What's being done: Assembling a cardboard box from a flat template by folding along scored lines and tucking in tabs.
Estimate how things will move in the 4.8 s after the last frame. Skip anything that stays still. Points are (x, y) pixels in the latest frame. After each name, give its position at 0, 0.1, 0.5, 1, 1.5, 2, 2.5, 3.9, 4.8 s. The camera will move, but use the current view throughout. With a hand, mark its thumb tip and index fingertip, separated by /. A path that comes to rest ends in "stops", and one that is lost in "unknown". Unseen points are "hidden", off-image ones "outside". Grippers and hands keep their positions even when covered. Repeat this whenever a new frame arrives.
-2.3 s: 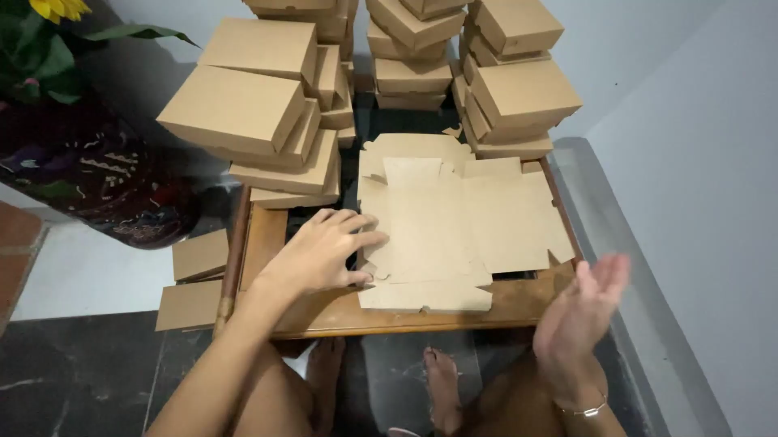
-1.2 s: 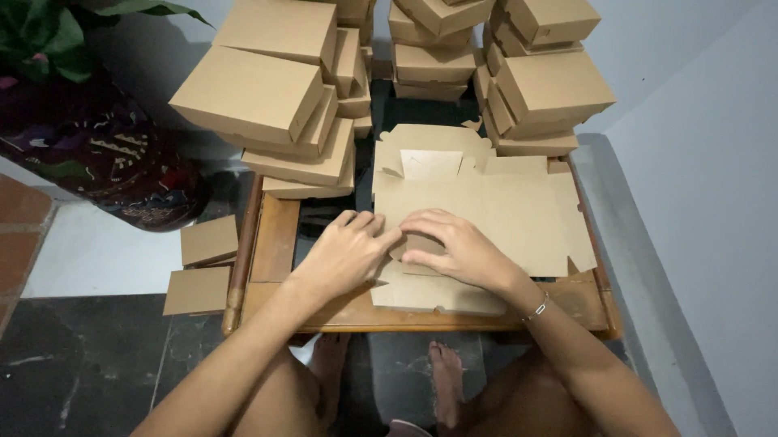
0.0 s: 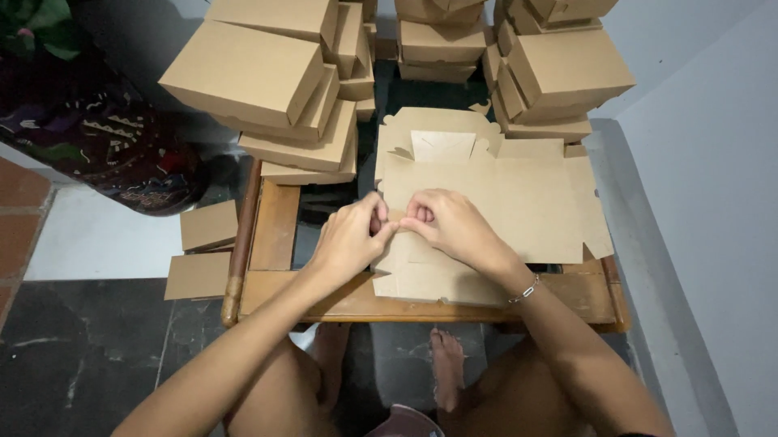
left hand: (392, 229)/(382, 225) (390, 227)/(376, 215) (390, 231)/(372, 219) (384, 234)/(377, 210) (383, 233)/(378, 209) (391, 222)/(380, 214) (391, 221)/(381, 216) (391, 218)/(383, 211) (388, 214)/(385, 204)
right hand: (410, 227)/(415, 222) (409, 226)/(417, 215) (411, 236)/(420, 216) (409, 236)/(421, 214) (427, 240)/(409, 236) (410, 253)/(405, 239) (400, 266)/(395, 239) (408, 250)/(406, 244) (426, 252)/(423, 240)

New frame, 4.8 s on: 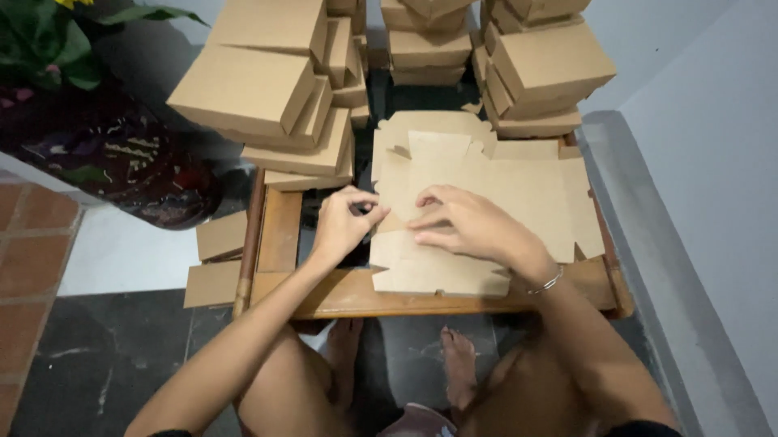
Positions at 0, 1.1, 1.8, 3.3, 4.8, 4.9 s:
flat cardboard box template: (484, 192) (474, 197) (473, 193) (456, 202) stops
left hand: (382, 210)/(380, 200) (417, 277)/(409, 237) (410, 243)/(405, 242) (427, 260)/(414, 236) (415, 254)/(415, 226) (414, 253)/(415, 226)
right hand: (417, 242)/(415, 232) (442, 261)/(431, 243) (444, 240)/(438, 242) (455, 245)/(454, 191) (457, 242)/(459, 186) (457, 243)/(460, 186)

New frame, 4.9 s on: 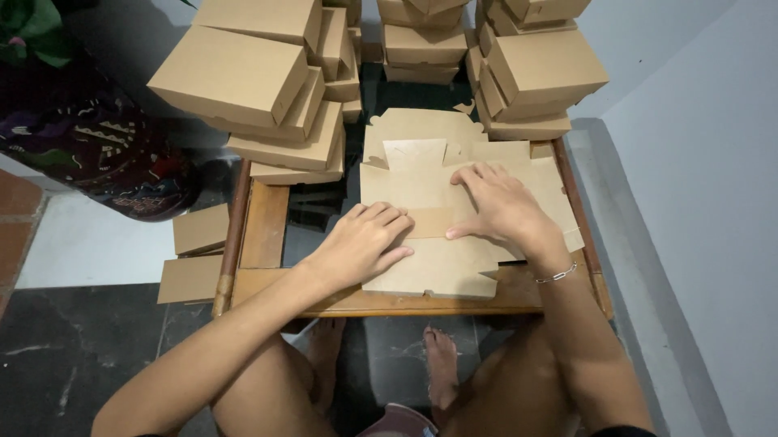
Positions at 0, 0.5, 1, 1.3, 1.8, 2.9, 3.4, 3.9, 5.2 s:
flat cardboard box template: (450, 198) (449, 202) (446, 197) (454, 185) (414, 182) (420, 194) (421, 197) stops
left hand: (409, 251)/(410, 223) (410, 251)/(408, 225) (409, 247)/(414, 203) (419, 236)/(397, 173) (408, 227)/(385, 179) (397, 249)/(399, 240) (406, 272)/(399, 251) (403, 269)/(397, 257) (422, 297)/(416, 243)
right hand: (452, 242)/(455, 184) (447, 242)/(447, 192) (441, 242)/(440, 205) (451, 235)/(445, 228) (420, 237)/(412, 228) (439, 255)/(431, 239) (434, 249)/(438, 243) (436, 250)/(436, 244) (436, 246)/(453, 224)

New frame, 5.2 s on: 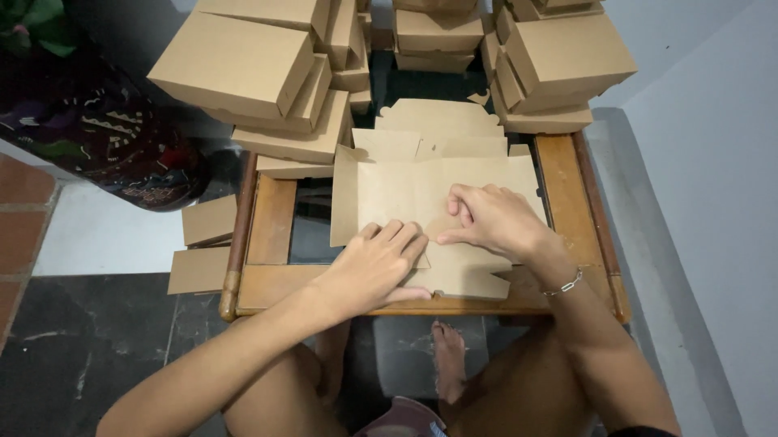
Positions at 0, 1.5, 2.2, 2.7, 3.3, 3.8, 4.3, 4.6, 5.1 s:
flat cardboard box template: (428, 197) (426, 199) (417, 196) (427, 195) (430, 194) (439, 197) (441, 192) (437, 178) (400, 179)
left hand: (427, 294)/(421, 239) (409, 311)/(423, 218) (407, 306)/(422, 217) (413, 298)/(424, 217) (411, 296)/(426, 215) (392, 235)/(369, 180) (376, 200)/(331, 144) (348, 202)/(345, 148) (243, 148)/(253, 114)
right hand: (442, 242)/(460, 219) (440, 250)/(451, 208) (424, 239)/(435, 207) (438, 240)/(454, 207) (454, 242)/(471, 215) (468, 269)/(476, 227) (470, 275)/(477, 234) (451, 276)/(454, 222) (405, 243)/(407, 213)

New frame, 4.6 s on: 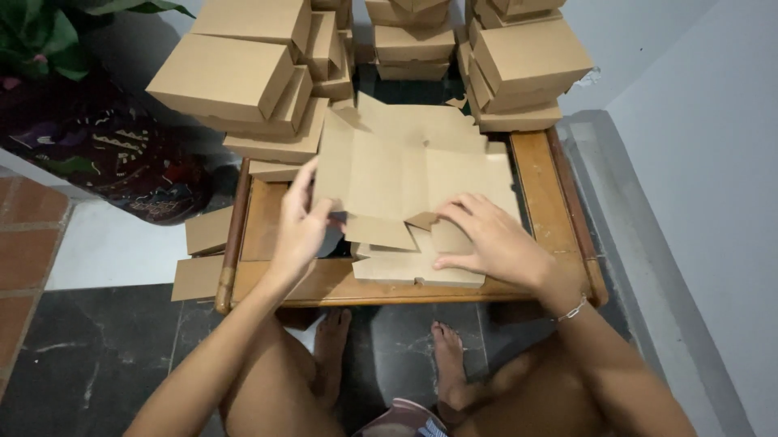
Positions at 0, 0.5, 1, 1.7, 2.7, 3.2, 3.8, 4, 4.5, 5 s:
flat cardboard box template: (416, 176) (383, 180) (381, 183) (390, 182) (396, 209) (398, 227) (428, 226) (421, 217) (404, 166) (402, 180)
left hand: (334, 201)/(329, 153) (233, 154)/(242, 124) (175, 108)/(173, 84) (422, 265)/(422, 214) (404, 266)/(411, 258) (404, 281)/(409, 274) (405, 232)/(394, 208) (286, 187)/(266, 149) (359, 208)/(311, 131) (395, 234)/(349, 159)
right hand: (433, 268)/(436, 217) (390, 240)/(392, 212) (399, 252)/(400, 222) (423, 263)/(433, 238) (442, 288)/(445, 263) (453, 294)/(458, 280) (478, 259)/(470, 241) (498, 245)/(496, 231) (445, 228)/(435, 217) (410, 246)/(413, 244)

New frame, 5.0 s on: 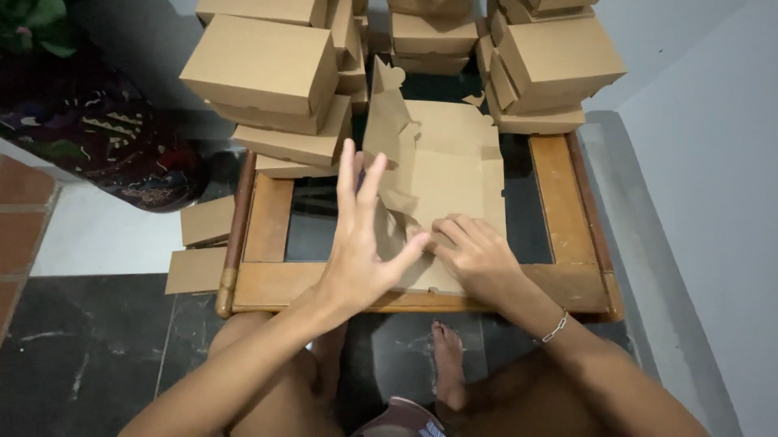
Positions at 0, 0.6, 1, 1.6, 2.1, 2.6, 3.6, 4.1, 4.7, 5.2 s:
flat cardboard box template: (425, 176) (403, 170) (403, 177) (402, 178) (404, 171) (405, 172) (404, 172) (404, 175) (403, 180) (406, 181)
left hand: (425, 235)/(384, 154) (427, 247)/(434, 204) (415, 242)/(415, 225) (411, 237)/(415, 229) (418, 221)/(419, 217) (415, 220)/(422, 213) (392, 229)/(412, 212) (393, 234)/(411, 205) (409, 236)/(412, 234) (440, 257)/(442, 225)
right hand: (432, 246)/(433, 244) (440, 245)/(429, 232) (439, 247)/(432, 232) (460, 240)/(456, 237) (459, 216)/(456, 221) (452, 224)/(458, 220) (441, 226)/(455, 226) (431, 225)/(460, 230) (432, 233)/(462, 213) (472, 233)/(479, 221)

